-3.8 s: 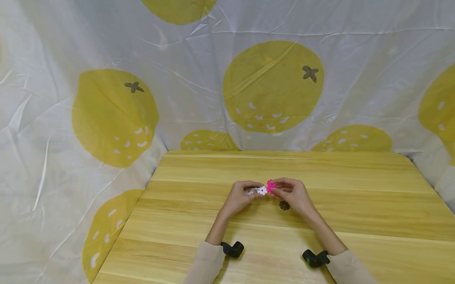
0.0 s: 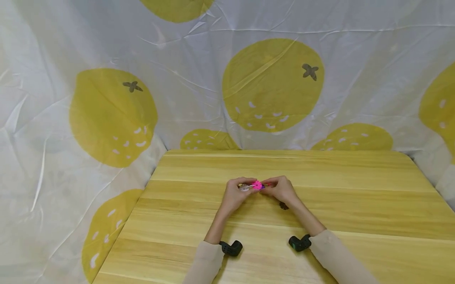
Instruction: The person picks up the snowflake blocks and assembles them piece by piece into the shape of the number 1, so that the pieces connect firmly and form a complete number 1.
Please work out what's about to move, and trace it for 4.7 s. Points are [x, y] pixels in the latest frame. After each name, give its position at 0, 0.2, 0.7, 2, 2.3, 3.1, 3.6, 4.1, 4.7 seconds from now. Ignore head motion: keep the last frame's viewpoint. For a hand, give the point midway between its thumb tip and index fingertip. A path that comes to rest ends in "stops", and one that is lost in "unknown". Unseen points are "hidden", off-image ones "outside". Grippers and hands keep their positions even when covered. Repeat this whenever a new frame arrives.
right hand: [256, 188] [257, 189] [263, 196] [265, 186] stops

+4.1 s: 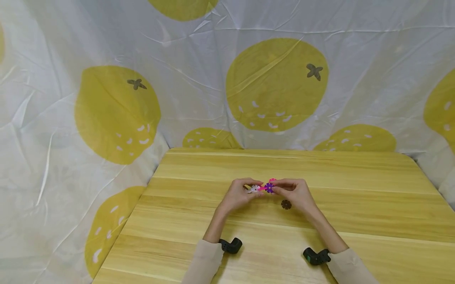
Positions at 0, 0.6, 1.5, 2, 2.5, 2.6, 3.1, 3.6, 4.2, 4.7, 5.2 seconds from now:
right hand: [267, 187] [268, 185] [274, 180] [270, 181] [270, 185] [271, 185] [273, 183] [270, 184] [269, 184] stops

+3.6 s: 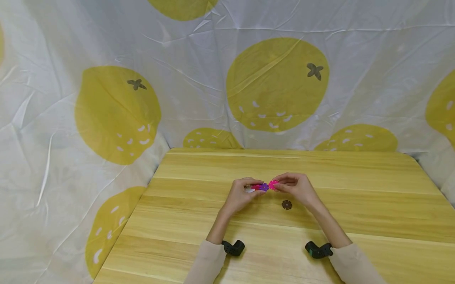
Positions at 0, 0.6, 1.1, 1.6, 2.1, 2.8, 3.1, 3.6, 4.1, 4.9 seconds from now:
brown snowflake block: [287, 204] [287, 204] [287, 204] [287, 204] [287, 204] [287, 204] [286, 205] [287, 206] [288, 205] [281, 187]
right hand: [271, 184] [269, 184] [268, 187] [267, 186] [269, 185] [286, 196] [284, 203] [283, 208] [283, 205] [279, 186]

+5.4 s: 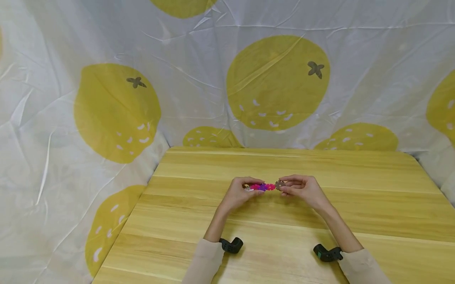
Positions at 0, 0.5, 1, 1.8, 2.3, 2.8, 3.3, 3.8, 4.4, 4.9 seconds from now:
purple snowflake block: [263, 187] [263, 189] [263, 192] [259, 190] hidden hidden hidden [264, 184] [269, 182] [272, 182]
pink snowflake block: [271, 186] [271, 187] [269, 187] [267, 185] [268, 184] [268, 184] [269, 185] [272, 184] [276, 181] [280, 182]

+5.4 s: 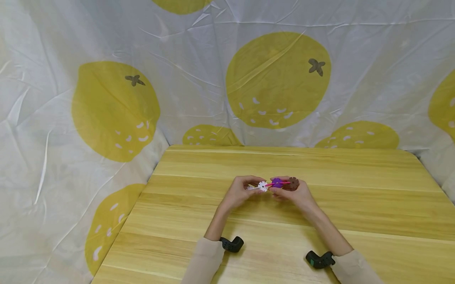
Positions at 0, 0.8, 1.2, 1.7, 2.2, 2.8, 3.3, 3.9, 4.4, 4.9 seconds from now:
white snowflake block: [263, 186] [261, 185] [261, 187] [265, 187] [266, 186] [266, 186] [270, 184] stops
pink snowflake block: [269, 185] [268, 183] [268, 186] [272, 186] [273, 185] [273, 185] [277, 183] stops
brown snowflake block: [293, 183] [291, 183] [292, 186] [295, 186] [296, 186] [296, 186] [300, 184] stops
left hand: [260, 187] [259, 186] [259, 188] [254, 186] [239, 190] [243, 189] [246, 193] [245, 184] [245, 183] [247, 181]
right hand: [269, 185] [270, 183] [269, 186] [272, 187] [273, 186] [274, 186] [277, 184] [279, 183] stops

